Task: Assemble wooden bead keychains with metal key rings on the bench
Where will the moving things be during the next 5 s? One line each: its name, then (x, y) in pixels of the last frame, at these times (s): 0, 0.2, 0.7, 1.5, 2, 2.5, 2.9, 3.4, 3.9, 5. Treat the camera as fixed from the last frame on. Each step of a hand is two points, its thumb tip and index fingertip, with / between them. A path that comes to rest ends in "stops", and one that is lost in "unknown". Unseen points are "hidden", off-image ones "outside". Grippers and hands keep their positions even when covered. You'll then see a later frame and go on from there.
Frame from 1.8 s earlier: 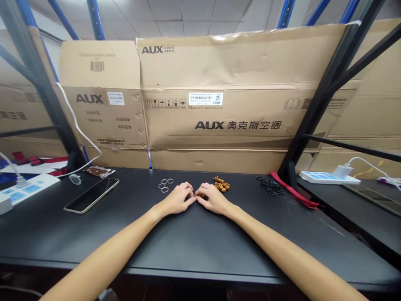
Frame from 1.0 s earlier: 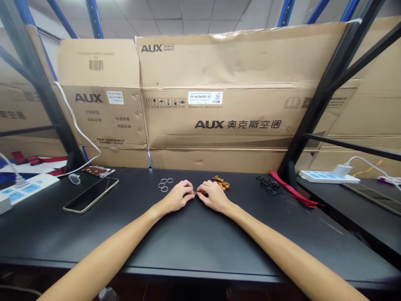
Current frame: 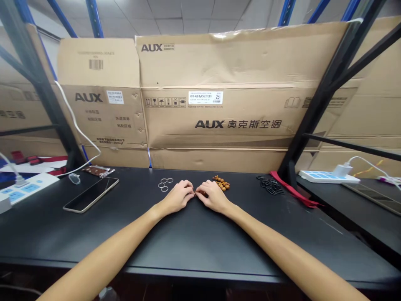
wooden gourd bead charm: (201, 193) (201, 191) (197, 179) (198, 170) stops
wooden gourd bead charm: hidden hidden hidden (219, 181) (219, 181) (219, 181) (219, 181) (211, 184) (203, 189) (198, 192)
metal key ring: (194, 193) (195, 192) (194, 182) (197, 174) stops
metal key ring: (170, 180) (170, 180) (170, 180) (170, 180) (170, 180) (170, 180) (170, 180) (180, 185) (191, 190) (191, 190)
left hand: (194, 194)/(195, 198) (194, 194)/(195, 197) (193, 195)/(194, 191) (192, 195)/(193, 188) (192, 194)/(192, 188) (192, 195)/(192, 188) (189, 191)/(184, 184) (193, 194)/(191, 187) (191, 193)/(194, 190) (191, 193)/(193, 190)
right hand: (197, 193)/(197, 194) (199, 190)/(199, 191) (198, 194)/(196, 190) (196, 195)/(194, 187) (197, 195)/(195, 187) (195, 198)/(194, 187) (195, 198)/(192, 188) (211, 183)/(212, 179) (204, 190)/(199, 186) (201, 192)/(197, 191)

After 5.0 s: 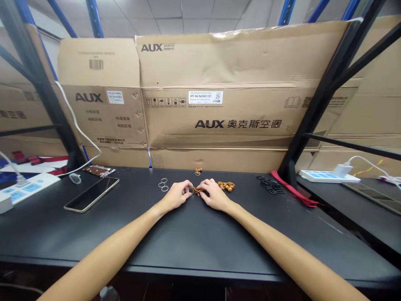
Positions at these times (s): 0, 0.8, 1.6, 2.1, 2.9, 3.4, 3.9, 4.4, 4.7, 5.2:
left hand: (192, 193)/(193, 190) (193, 193)/(195, 189) (194, 192)/(193, 190) (195, 193)/(194, 191) (195, 195)/(195, 192) (196, 196)/(193, 198) stops

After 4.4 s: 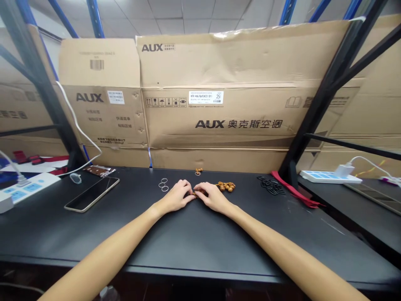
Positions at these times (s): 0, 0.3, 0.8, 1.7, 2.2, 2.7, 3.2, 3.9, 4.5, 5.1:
wooden gourd bead charm: (199, 191) (198, 192) (198, 192) (199, 191) (192, 178) (189, 171) stops
wooden gourd bead charm: (222, 186) (222, 186) (222, 186) (222, 186) (222, 186) (222, 186) (222, 186) (211, 188) (201, 190) (200, 184)
wooden gourd bead charm: hidden hidden hidden hidden (226, 187) (226, 187) (226, 187) (215, 187) (206, 187) (206, 187)
metal key ring: (193, 192) (193, 193) (193, 193) (193, 193) (192, 182) (186, 171) (186, 171) hidden hidden hidden
metal key ring: (165, 188) (165, 188) (165, 188) (165, 188) (165, 188) (165, 188) (165, 188) (178, 190) (189, 191) (187, 191)
left hand: (194, 196)/(192, 197) (193, 195)/(193, 197) (192, 194)/(193, 197) (195, 196)/(193, 197) (195, 196)/(195, 189) unknown
right hand: (197, 192)/(194, 191) (199, 190)/(197, 188) (199, 190)/(197, 188) (200, 189)/(199, 187) (198, 192)/(196, 188) (198, 193)/(195, 186) (198, 193)/(195, 187) (205, 187)/(207, 184) (206, 188)/(199, 186) (197, 193)/(201, 186)

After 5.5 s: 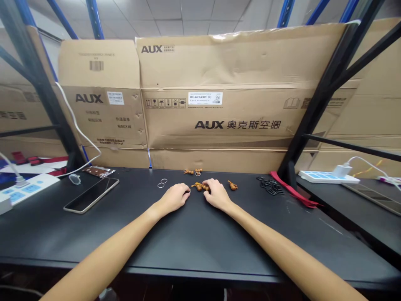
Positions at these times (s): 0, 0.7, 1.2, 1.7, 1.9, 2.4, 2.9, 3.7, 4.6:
wooden gourd bead charm: (206, 187) (201, 186) (197, 185) stops
right hand: (206, 191)/(203, 185) (203, 184)/(202, 188) (198, 194)/(196, 195) stops

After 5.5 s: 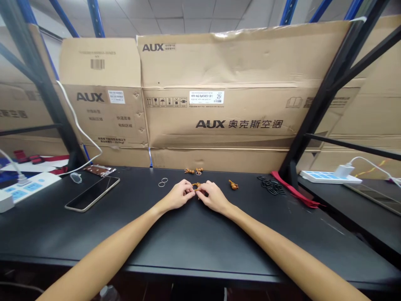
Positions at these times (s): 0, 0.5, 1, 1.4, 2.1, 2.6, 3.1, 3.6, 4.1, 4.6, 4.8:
wooden gourd bead charm: (201, 192) (201, 192) (202, 192) (202, 192) (199, 192) (197, 192) (194, 184) (187, 172) stops
wooden gourd bead charm: (198, 185) (198, 185) (198, 185) (198, 185) (203, 184) (206, 183) stops
metal key ring: (195, 189) (194, 189) (195, 189) (195, 189) (191, 188) (187, 191) (183, 182) (179, 172) stops
metal key ring: (162, 184) (162, 184) (162, 184) (162, 184) (162, 184) (162, 184) (162, 184) (162, 184) (162, 184) (161, 184) (175, 182)
left hand: (196, 193)/(194, 197) (196, 193)/(195, 196) (196, 192)/(194, 197) (196, 192)/(194, 196) (193, 189)/(192, 192) (186, 186)/(186, 187) (193, 195)/(193, 193) (190, 193)/(193, 188) (190, 193)/(193, 188) (191, 191)/(187, 186) (194, 194)/(191, 188)
right hand: (198, 192)/(200, 197) (198, 192)/(199, 196) (198, 191)/(200, 196) (198, 191)/(200, 196) (197, 191)/(197, 190) (197, 190)/(203, 186) (197, 195)/(195, 193) (196, 196)/(194, 188) stops

